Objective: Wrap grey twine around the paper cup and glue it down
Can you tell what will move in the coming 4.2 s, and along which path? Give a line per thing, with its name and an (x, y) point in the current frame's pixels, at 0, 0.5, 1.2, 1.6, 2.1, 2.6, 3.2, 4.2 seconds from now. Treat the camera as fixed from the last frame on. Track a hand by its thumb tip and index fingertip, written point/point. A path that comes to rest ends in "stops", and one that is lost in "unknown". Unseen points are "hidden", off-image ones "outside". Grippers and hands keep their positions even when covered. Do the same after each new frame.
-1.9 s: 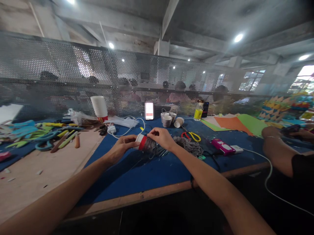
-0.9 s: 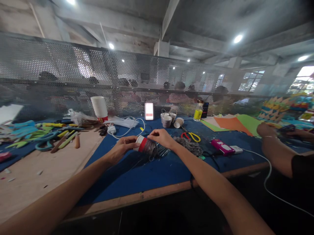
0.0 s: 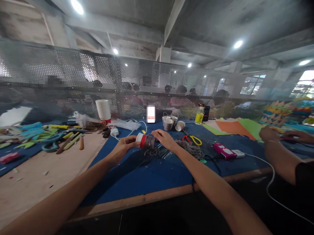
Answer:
twine-wrapped paper cup: (145, 141) (144, 140) (139, 135) stops
blue hot glue gun: hidden hidden (158, 137) (158, 137) (159, 137) (159, 125) (152, 133) (152, 135)
left hand: (142, 143)/(143, 141) (140, 139)/(141, 140) (137, 136)/(136, 137) (136, 136)/(135, 136) stops
right hand: (152, 132)/(152, 136) (148, 139)/(151, 134) (147, 142)/(147, 143) (159, 136)/(160, 134) (163, 139)/(164, 136) (156, 130)/(157, 129) (149, 139)/(149, 136) (149, 140)/(152, 138)

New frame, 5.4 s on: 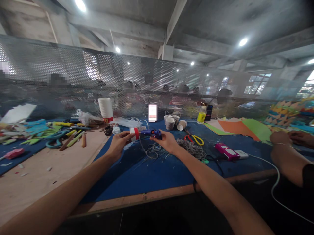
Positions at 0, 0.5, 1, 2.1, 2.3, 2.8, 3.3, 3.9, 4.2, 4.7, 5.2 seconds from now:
twine-wrapped paper cup: (138, 133) (138, 133) (137, 133) (137, 132) (137, 132) (139, 134) (140, 135) (140, 132) (140, 132) (143, 137) (147, 144)
blue hot glue gun: (154, 133) (153, 134) (153, 134) (153, 135) (153, 135) (158, 129) (162, 130) (161, 136) (161, 136) hidden hidden
left hand: (137, 133)/(135, 134) (136, 133)/(134, 134) (136, 133)/(134, 133) (135, 133)/(133, 133) (135, 133)/(134, 133) (137, 134)/(135, 135) (138, 137)/(136, 136) (138, 134)/(136, 134) (137, 134)/(136, 133) (141, 138)/(141, 137) (145, 142)/(144, 143)
right hand: (150, 138)/(155, 137) (150, 139)/(155, 137) (150, 139)/(154, 138) (150, 140)/(155, 138) (150, 140)/(155, 138) (154, 133)/(157, 130) (166, 135)/(167, 130) (157, 135)/(156, 134) (145, 147)/(142, 146) (148, 139)/(149, 141) (149, 138)/(149, 138)

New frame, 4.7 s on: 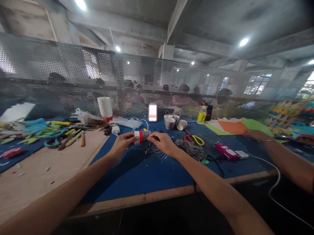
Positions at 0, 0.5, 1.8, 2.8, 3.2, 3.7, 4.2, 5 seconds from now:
twine-wrapped paper cup: (142, 136) (147, 144) (148, 145) (149, 146) (149, 146) (148, 146) (147, 140) (143, 136)
loose grey twine: (154, 149) (157, 151) (159, 153) (160, 154) (160, 154) (160, 154) (155, 149) (154, 147)
left hand: (141, 138)/(140, 137) (144, 142)/(144, 143) (145, 144)/(144, 144) (145, 145)/(145, 146) (145, 145)/(145, 146) (145, 146)/(144, 146) (144, 141)/(143, 142) unknown
right hand: (148, 139)/(149, 141) (149, 138)/(148, 138) (150, 137)/(151, 138) (150, 137)/(152, 139) (151, 137)/(152, 140) (150, 138)/(153, 140) (154, 130)/(153, 132) (158, 131)/(156, 129)

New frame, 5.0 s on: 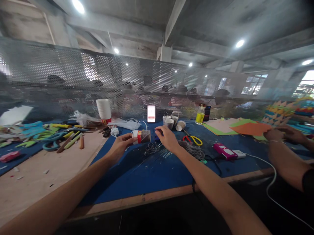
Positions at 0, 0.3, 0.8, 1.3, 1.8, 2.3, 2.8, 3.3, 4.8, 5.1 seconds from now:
twine-wrapped paper cup: (142, 137) (140, 135) (140, 135) (138, 135) (137, 135) stops
blue hot glue gun: (158, 138) (159, 137) (160, 133) (161, 123) (153, 132) (152, 133) stops
right hand: (156, 132)/(155, 130) (161, 139)/(163, 136) (165, 136)/(165, 134) (157, 129)/(158, 129) (149, 137)/(151, 138) (149, 139)/(150, 134) (149, 139)/(151, 134) (150, 139)/(152, 134) stops

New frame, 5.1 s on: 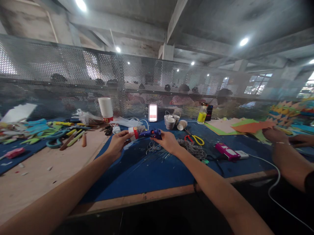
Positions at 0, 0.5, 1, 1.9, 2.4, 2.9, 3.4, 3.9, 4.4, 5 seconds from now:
twine-wrapped paper cup: (137, 133) (137, 133) (137, 133) (142, 136) (142, 137) (145, 141) (148, 144) stops
blue hot glue gun: (154, 134) (153, 134) (157, 129) (161, 135) (160, 137) (160, 137) (160, 137) hidden hidden hidden
loose grey twine: (154, 148) (154, 148) (154, 148) (154, 148) (153, 147) (154, 147) (159, 148) stops
left hand: (135, 133)/(134, 133) (135, 133)/(134, 134) (136, 133)/(133, 134) (140, 137)/(138, 137) (140, 136)/(138, 137) (144, 140)/(143, 142) (147, 144)/(145, 146) stops
right hand: (151, 138)/(155, 135) (151, 139)/(154, 135) (152, 134)/(155, 135) (165, 138)/(166, 134) (150, 138)/(151, 136) (151, 134)/(152, 136) stops

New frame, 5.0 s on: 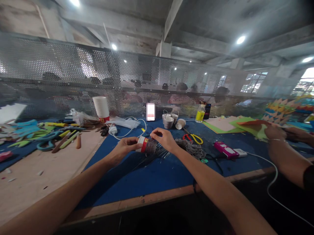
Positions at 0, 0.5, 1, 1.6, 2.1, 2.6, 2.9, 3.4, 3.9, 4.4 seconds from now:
twine-wrapped paper cup: (147, 146) (147, 146) (147, 147) (146, 142) (143, 139) (143, 138) (142, 137) (142, 137) (137, 133) (138, 134)
loose grey twine: (158, 151) (159, 152) (159, 153) (156, 151) (152, 149) stops
left hand: (144, 145)/(143, 146) (144, 146)/(143, 147) (144, 146)/(143, 146) (143, 143)/(142, 144) (139, 137)/(139, 138) (139, 137)/(137, 139) (138, 136)/(137, 138) (138, 136)/(136, 139) (133, 133)/(132, 135) (135, 134)/(133, 135)
right hand: (151, 134)/(151, 137) (150, 136)/(151, 138) (150, 137)/(150, 139) (151, 131)/(149, 134) (147, 137)/(148, 132) (152, 135)/(151, 133) (154, 133)/(153, 134) (152, 136)/(152, 134) (155, 133)/(157, 137) (164, 138)/(165, 135)

